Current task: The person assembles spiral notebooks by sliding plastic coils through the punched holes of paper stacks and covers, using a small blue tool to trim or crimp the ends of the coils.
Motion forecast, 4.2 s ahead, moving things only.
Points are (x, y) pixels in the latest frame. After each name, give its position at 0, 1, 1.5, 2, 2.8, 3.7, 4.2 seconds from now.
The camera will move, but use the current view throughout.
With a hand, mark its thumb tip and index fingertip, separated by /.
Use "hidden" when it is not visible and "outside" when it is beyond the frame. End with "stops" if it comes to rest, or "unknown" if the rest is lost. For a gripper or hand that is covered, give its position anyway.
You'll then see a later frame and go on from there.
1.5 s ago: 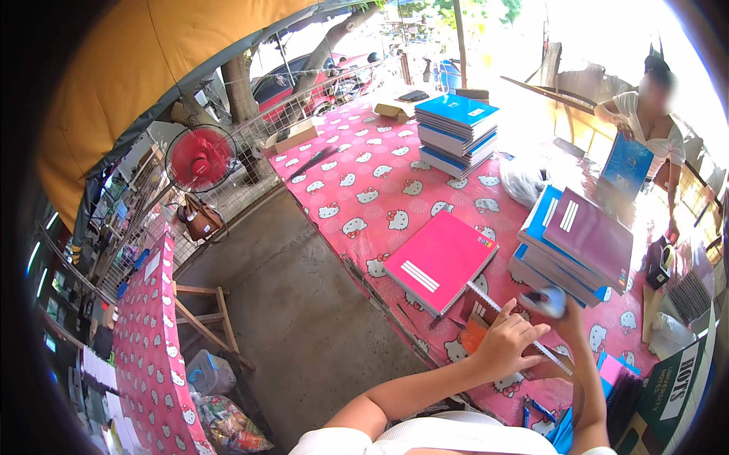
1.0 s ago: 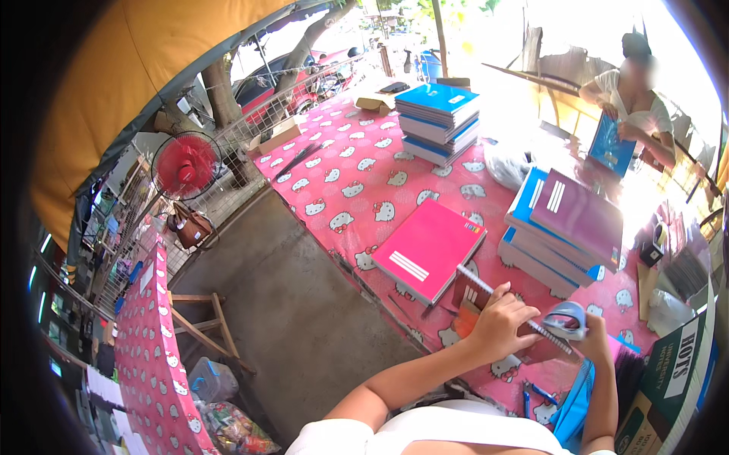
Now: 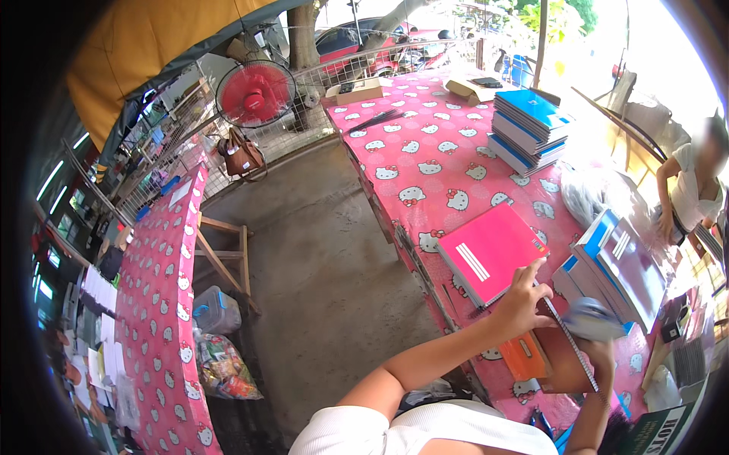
brown spiral notebook: (558, 355) (548, 345) (548, 349) (549, 348) (547, 348) (602, 292) (489, 255)
blue slipper: (595, 321) hidden hidden hidden hidden hidden (545, 320)
left hand: (549, 320)/(548, 294) (532, 294)/(538, 284) (555, 315)/(560, 307) (551, 314)/(552, 299) (548, 315)/(546, 317) (484, 246)/(476, 232) (428, 230)/(442, 229)
right hand: (576, 336)/(578, 314) (618, 346)/(631, 326) (562, 317)/(569, 310) (560, 314)/(561, 308) (559, 313)/(563, 311) (663, 281)/(667, 264) (541, 253)/(545, 246)

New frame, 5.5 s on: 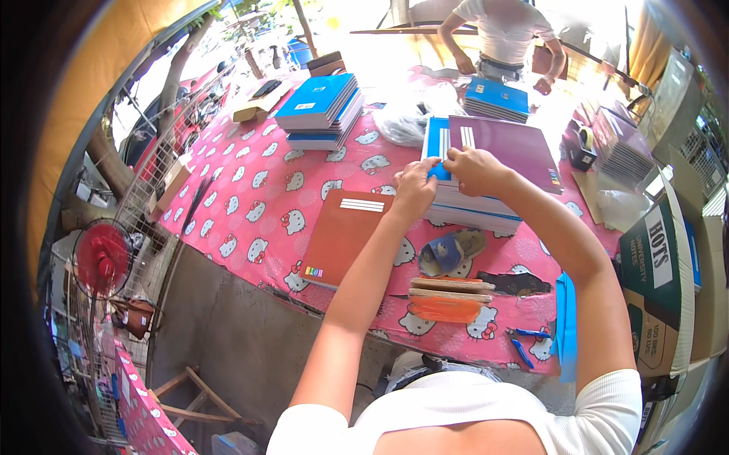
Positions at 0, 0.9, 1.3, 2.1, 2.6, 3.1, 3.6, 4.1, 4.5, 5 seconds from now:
orange notebook: hidden hidden hidden (473, 172) (466, 115) (371, 197) (468, 261) (455, 285) stops
purple notebook: (507, 151) (513, 146) (512, 143) (514, 150) (555, 57) (495, 157) stops
black spiral coil: hidden hidden hidden hidden hidden hidden hidden hidden (597, 265) (555, 303)
left hand: (430, 176)/(430, 156) (462, 146)/(470, 148) (461, 148)/(469, 148) (467, 153)/(475, 146) (445, 112)/(440, 94) (364, 217)/(353, 184) (406, 273)/(400, 253) (453, 284)/(396, 253) (513, 297)/(526, 270) (521, 297)/(520, 288)
right hand: (464, 182)/(450, 169) (494, 180)/(483, 161) (495, 177)/(479, 169) (491, 162)/(484, 149) (576, 43)/(574, 30) (473, 219)/(477, 175) (495, 293)/(500, 277) (487, 306)/(499, 290) (582, 272)/(592, 272) (545, 307)/(549, 290)

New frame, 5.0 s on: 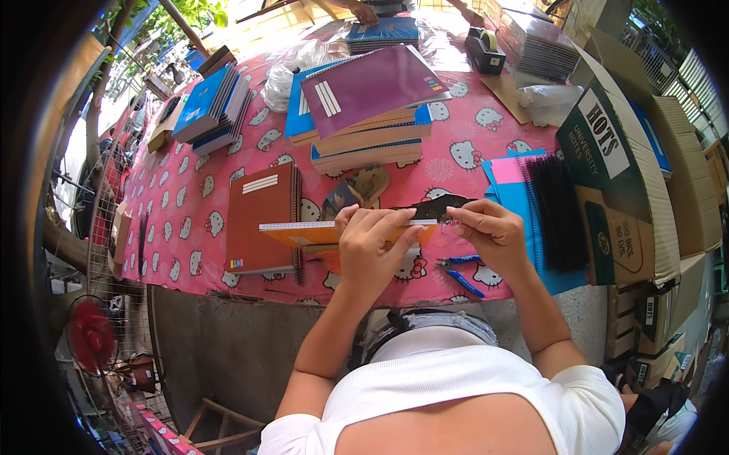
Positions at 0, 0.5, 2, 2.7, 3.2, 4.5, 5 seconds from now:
orange notebook: (325, 233) (327, 235) (332, 248) (341, 241) (369, 237) (372, 231) (371, 224)
blue slipper: (355, 191) (355, 191) (390, 156) (431, 183) (453, 165) (358, 165) (312, 188)
black spiral coil: (467, 222) (464, 227) (459, 231) (460, 217) (433, 214) (407, 217) (367, 212)
left hand: (416, 227)/(411, 217) (418, 234)/(412, 222) (408, 238)/(387, 227) (395, 232)/(385, 221) (379, 228)/(362, 218) (334, 231)/(305, 220) (304, 228)/(283, 222)
right hand: (458, 229)/(453, 209) (452, 236)/(443, 223) (401, 180)/(394, 154) (448, 205)/(435, 183) (444, 203)/(425, 181) (375, 204)/(351, 183) (350, 198)/(325, 175)

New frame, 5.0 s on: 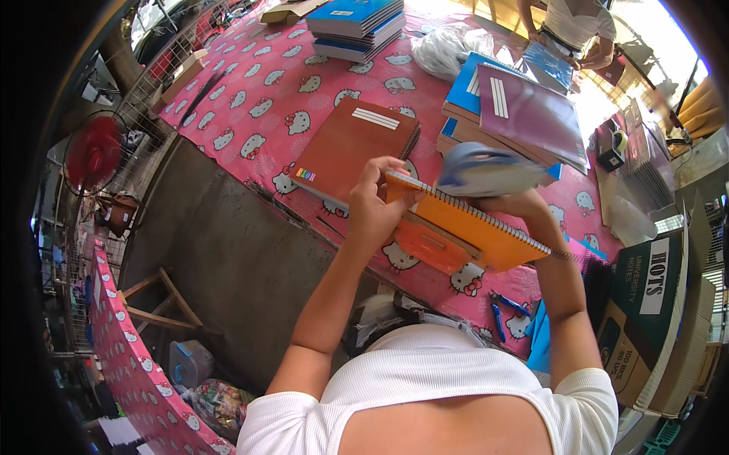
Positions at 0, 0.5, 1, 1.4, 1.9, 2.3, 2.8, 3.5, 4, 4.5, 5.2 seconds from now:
orange notebook: (467, 224) (470, 225) (458, 225) (489, 233) (524, 239) (460, 172) (372, 145) stops
purple notebook: (532, 116) (532, 116) (532, 116) (532, 116) (532, 116) (532, 116) (532, 116) (535, 94) (527, 76) (466, 191) (434, 223)
blue slipper: (490, 172) (465, 175) (475, 193) stops
blue cutting pliers: (505, 312) (505, 312) (499, 303) (524, 304) (542, 270) (512, 277) (508, 297) stops
black spiral coil: (478, 214) (482, 217) (479, 211) (514, 221) (540, 224) (463, 113) (320, 130) stops
left hand: (423, 191)/(406, 172) (399, 183)/(396, 163) (403, 176)/(403, 167) (458, 195)/(457, 181) (510, 226)/(522, 216) (359, 127)/(351, 134) (292, 157)/(292, 158) (356, 114)/(325, 99) (497, 55)/(486, 36) (422, 179)/(405, 151) (509, 257)/(516, 238)
right hand: (472, 192)/(463, 157) (485, 189)/(482, 170) (487, 319)/(512, 297) (500, 319)/(526, 294) (517, 282)/(540, 258) (497, 293)/(512, 269) (582, 191)/(590, 186) (590, 123)/(595, 121) (563, 119)/(581, 105) (511, 245)/(524, 216) (596, 268)/(607, 274)

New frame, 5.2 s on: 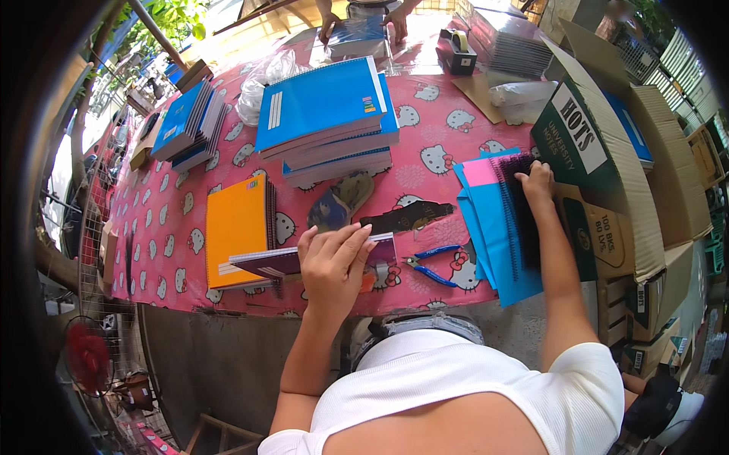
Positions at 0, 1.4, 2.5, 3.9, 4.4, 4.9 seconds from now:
purple notebook: (305, 259) (313, 273) (309, 268) (303, 267) (312, 261) (320, 261)
blue slipper: (342, 201) (342, 201) (342, 201) (401, 209) (406, 172) (378, 200)
black spiral coil: (518, 199) (428, 249) (417, 250) (416, 239) (400, 239) (381, 247)
left hand: (369, 247)/(364, 227) (380, 276)/(374, 265) (373, 264)/(366, 251) (366, 263)/(351, 255) (350, 261)/(327, 250) (329, 259)/(303, 253)
right hand: (516, 169)/(531, 166) (411, 254)/(397, 243) (398, 255)/(396, 241) (409, 221)/(399, 194) (397, 229)/(372, 200) (372, 232)/(345, 206)

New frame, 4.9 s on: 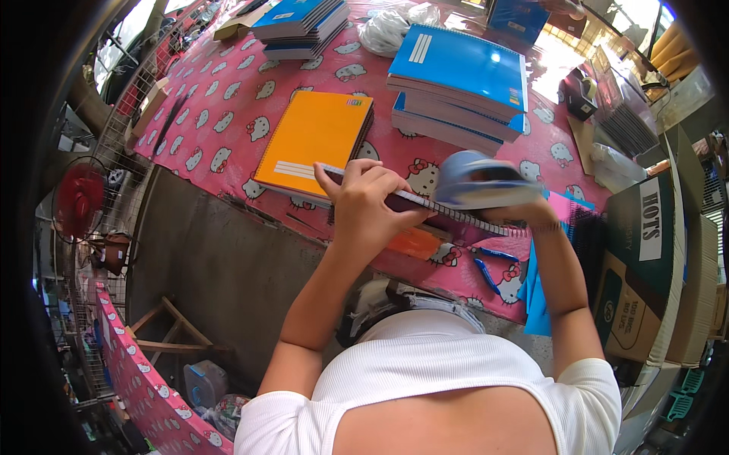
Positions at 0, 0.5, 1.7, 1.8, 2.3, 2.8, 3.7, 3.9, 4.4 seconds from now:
purple notebook: (410, 207) (428, 210) (413, 205) (413, 205) (445, 198) (466, 194) (251, 128) (307, 134) (321, 149)
blue slipper: (487, 182) (422, 164) (435, 161) stops
blue cutting pliers: (490, 264) (490, 264) (490, 264) (490, 264) (490, 267) (457, 237) (487, 267) stops
black spiral coil: (484, 225) (458, 202) (432, 199) (435, 196) (462, 176) (480, 190) (253, 147) (330, 128) (357, 137)
left hand: (427, 210)/(403, 191) (389, 189)/(361, 169) (342, 174)/(337, 157) (341, 171)/(336, 153) (388, 156)/(377, 146) (439, 192)/(433, 180) (187, 48)/(189, 52) (354, 58)/(357, 50) (369, 104)/(367, 95)
right hand: (469, 207)/(457, 170) (440, 186)/(426, 157) (543, 242)/(536, 213) (523, 248)/(532, 226) (482, 282)/(507, 264) (443, 255)/(474, 222) (495, 262)/(505, 256) (488, 212)/(493, 208) (405, 110)/(405, 100)

